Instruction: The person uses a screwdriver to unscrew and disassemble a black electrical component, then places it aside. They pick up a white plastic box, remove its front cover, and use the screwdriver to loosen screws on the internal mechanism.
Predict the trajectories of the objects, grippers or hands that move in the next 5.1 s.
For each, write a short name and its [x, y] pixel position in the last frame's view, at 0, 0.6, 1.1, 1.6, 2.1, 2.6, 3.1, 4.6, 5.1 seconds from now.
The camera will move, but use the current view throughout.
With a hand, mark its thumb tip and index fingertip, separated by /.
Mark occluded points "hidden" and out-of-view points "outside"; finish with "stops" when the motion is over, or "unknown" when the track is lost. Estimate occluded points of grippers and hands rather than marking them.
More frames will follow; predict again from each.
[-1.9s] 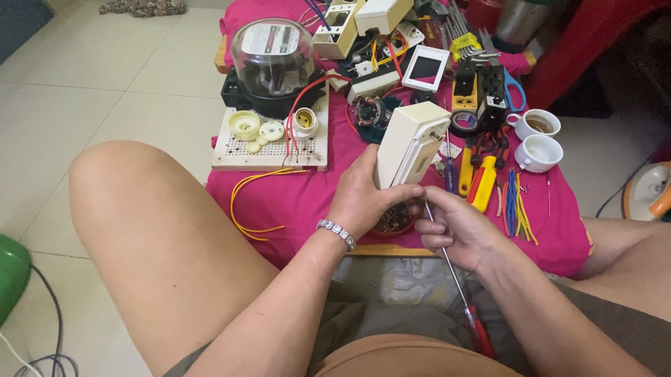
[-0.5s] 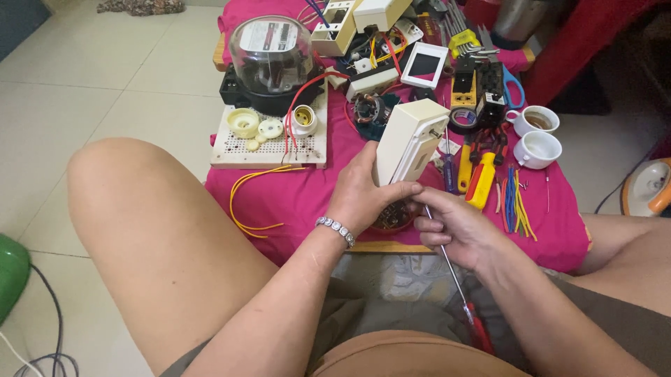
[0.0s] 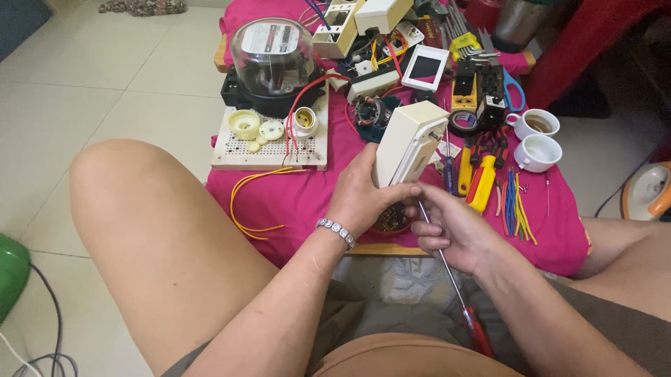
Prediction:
white plastic switch box: [410, 146] [412, 147] [410, 148] [408, 147] [407, 146] [409, 148] [407, 144] [351, 131] [340, 130]
long red-handled screwdriver: [456, 286] [455, 286] [455, 285] [458, 286] [457, 284] [460, 288] [458, 285] [481, 279] [462, 246]
left hand: [421, 192]/[387, 164] [420, 192]/[390, 162] [419, 192]/[390, 161] [419, 190]/[388, 155] [421, 190]/[389, 154] [420, 191]/[390, 154] [418, 188]/[388, 152] [379, 145]/[348, 143] [366, 141]/[340, 144]
right hand: [417, 184]/[412, 195] [413, 196]/[413, 203] [411, 190]/[409, 201] [413, 197]/[415, 202] [416, 185]/[411, 197] [409, 195]/[416, 200] [416, 186]/[410, 200] [449, 205]/[450, 211] [401, 190]/[402, 193]

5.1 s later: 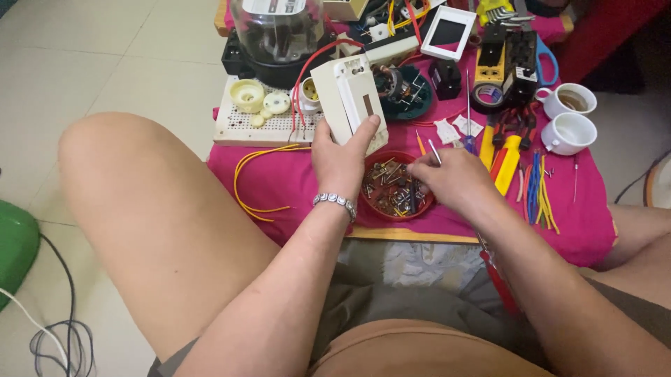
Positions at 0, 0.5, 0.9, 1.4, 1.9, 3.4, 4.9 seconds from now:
white plastic switch box: [350, 103] [385, 106] [409, 120] [413, 128] stops
long red-handled screwdriver: [477, 232] [486, 219] [476, 221] [472, 234] [466, 235] [458, 235] [459, 237]
left hand: [379, 116]/[349, 118] [404, 119]/[375, 117] [398, 153]/[389, 115] [395, 160]/[394, 119] stops
right hand: [415, 171]/[415, 174] [452, 124]/[444, 143] [459, 114]/[441, 136] [448, 129]/[444, 143] [453, 124]/[441, 141] [454, 127]/[436, 138] [455, 130]/[440, 140]

